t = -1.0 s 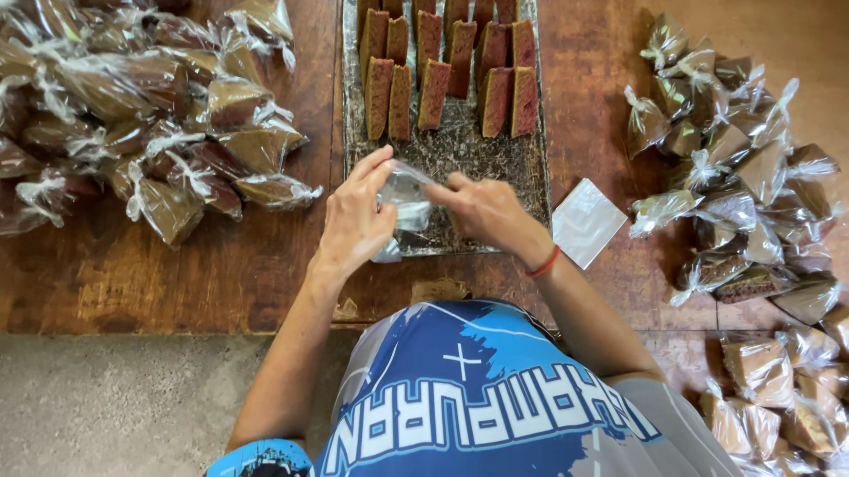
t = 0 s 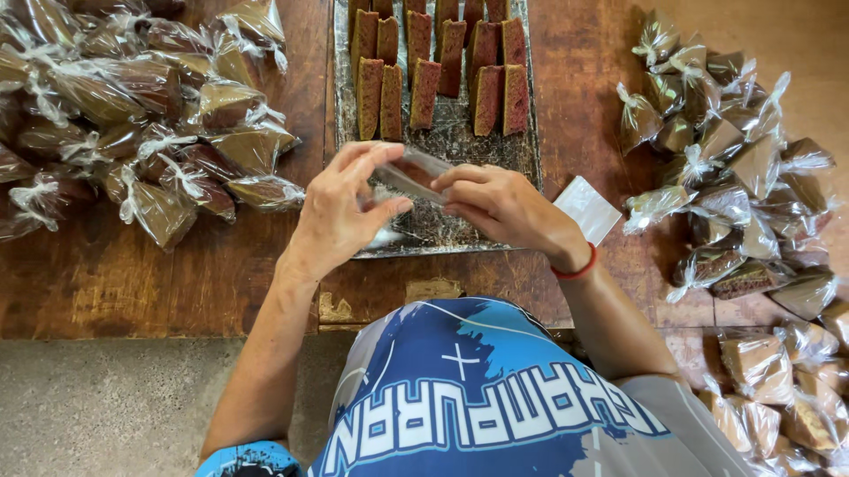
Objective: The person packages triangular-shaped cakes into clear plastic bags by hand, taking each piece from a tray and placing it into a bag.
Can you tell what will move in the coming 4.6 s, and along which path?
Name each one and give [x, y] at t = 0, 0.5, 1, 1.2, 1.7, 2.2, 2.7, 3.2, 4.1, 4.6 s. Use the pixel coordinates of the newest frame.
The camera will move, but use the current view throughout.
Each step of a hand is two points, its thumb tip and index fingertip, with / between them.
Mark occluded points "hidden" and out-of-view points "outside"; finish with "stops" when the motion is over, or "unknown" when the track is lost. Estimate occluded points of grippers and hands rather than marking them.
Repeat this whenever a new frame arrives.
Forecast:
clear plastic bag with cake: [411, 179] [446, 194] [410, 241] [429, 257] [419, 237] [410, 240] [311, 176] [160, 117] stops
empty clear plastic bag: [586, 212] [586, 212] [586, 212] [586, 212] [586, 212] [586, 212] [586, 212] [415, 209] [365, 198] [366, 208]
pair of triangular cake slices: [379, 101] [379, 101] [379, 101] [379, 101] [379, 101] [379, 101] [379, 101] [379, 101] [379, 101] [408, 110]
left hand: [403, 202]/[395, 143] [402, 216]/[401, 212] [401, 209]/[410, 218] [421, 230]/[430, 231] [415, 209]/[410, 203] [396, 209]/[392, 208] [304, 181]/[269, 127] [383, 184]/[384, 166] [345, 184]/[346, 181] [350, 177]/[346, 137]
right hand: [445, 216]/[449, 205] [476, 205]/[472, 207] [423, 230]/[413, 220] [439, 216]/[421, 212] [427, 204]/[421, 209] [422, 220]/[420, 212] [417, 198]/[410, 173] [457, 177]/[456, 188] [376, 102]/[377, 41] [434, 115]/[442, 97]

